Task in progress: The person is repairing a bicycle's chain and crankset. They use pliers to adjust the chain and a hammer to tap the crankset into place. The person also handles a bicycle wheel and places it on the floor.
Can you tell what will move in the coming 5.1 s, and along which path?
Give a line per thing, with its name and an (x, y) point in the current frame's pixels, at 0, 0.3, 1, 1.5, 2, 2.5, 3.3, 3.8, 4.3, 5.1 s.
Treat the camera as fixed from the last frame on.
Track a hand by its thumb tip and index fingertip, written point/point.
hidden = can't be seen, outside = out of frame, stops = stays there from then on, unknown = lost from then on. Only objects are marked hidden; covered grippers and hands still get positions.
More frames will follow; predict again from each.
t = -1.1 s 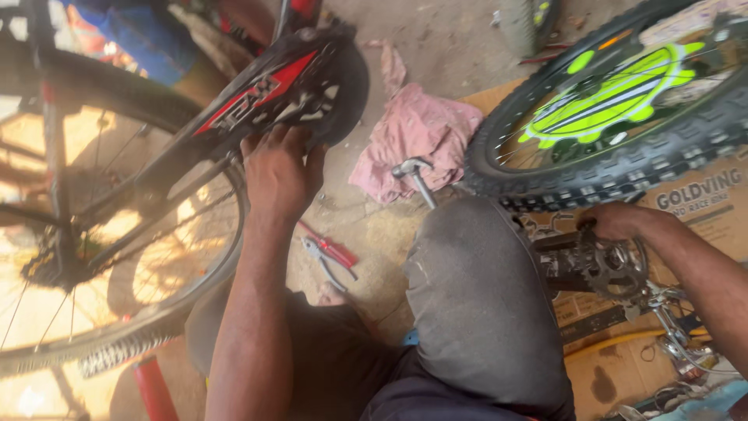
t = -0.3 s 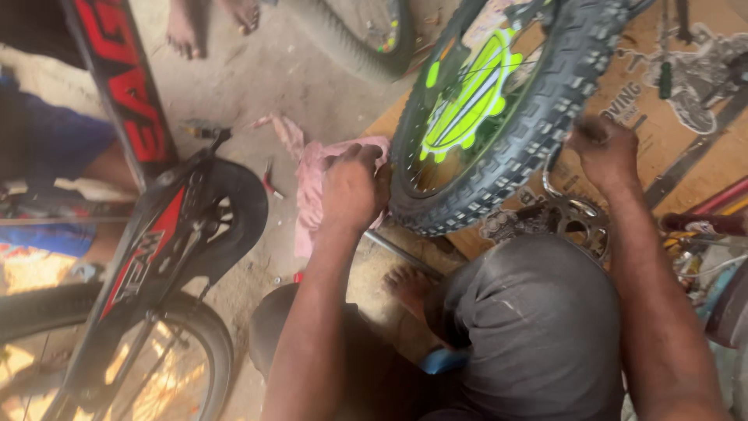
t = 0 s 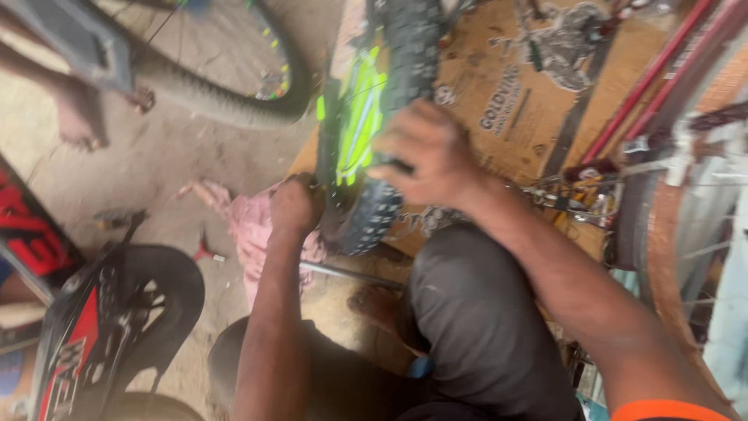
fat-tire bicycle with neon green trim: (380, 99) (377, 58) outside outside (356, 2) outside (332, 9) (305, 81) (334, 56) (330, 26)
black and red Eagle bicycle: (76, 310) (76, 310) (76, 310) (76, 310) (76, 310) (76, 310) (76, 310) (76, 310) (21, 343) outside
left hand: (322, 186)/(315, 179) (334, 186)/(323, 169) (334, 177)/(286, 145) (342, 186)/(296, 155) (321, 171)/(266, 148) (275, 191)/(213, 166) (268, 174)/(212, 155) (258, 170)/(204, 160) outside (241, 197)/(204, 190)
right hand: (376, 167)/(387, 151) (347, 127)/(353, 125) (313, 102)/(316, 96) outside outside outside outside unknown

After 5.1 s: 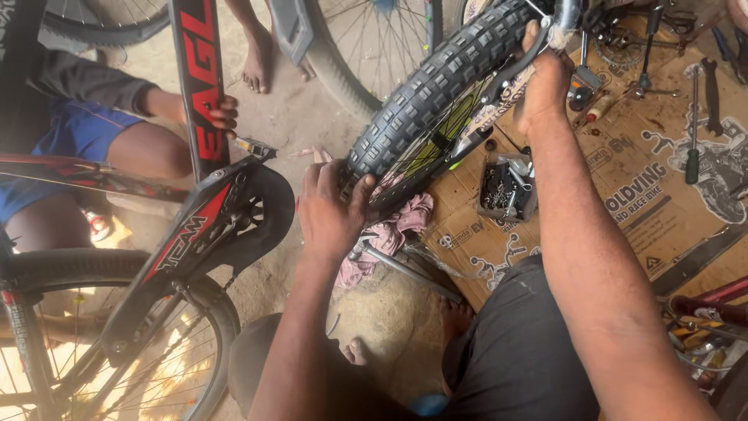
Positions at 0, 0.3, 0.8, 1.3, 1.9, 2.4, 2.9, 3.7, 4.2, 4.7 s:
fat-tire bicycle with neon green trim: (497, 64) (483, 81) (507, 57) (507, 53) (526, 13) (506, 0) (461, 3) (382, 27) (350, 22) (345, 19)
left hand: (370, 179)/(345, 161) (376, 176)/(346, 156) (385, 173)/(351, 150) (388, 172)/(354, 147) (374, 166)/(348, 138) (367, 143)/(339, 114) (364, 112)/(319, 74) (317, 164)/(293, 157) (302, 181)/(273, 170) outside
right hand: (533, 24)/(526, 32) (535, 32)/(533, 28) (551, 20)/(541, 21) (552, 26)/(540, 43) (529, 38)/(510, 32) (475, 47)/(466, 48) (409, 72)/(399, 83) (291, 146)/(304, 149) (271, 162)/(273, 159) (248, 167)/(260, 166)

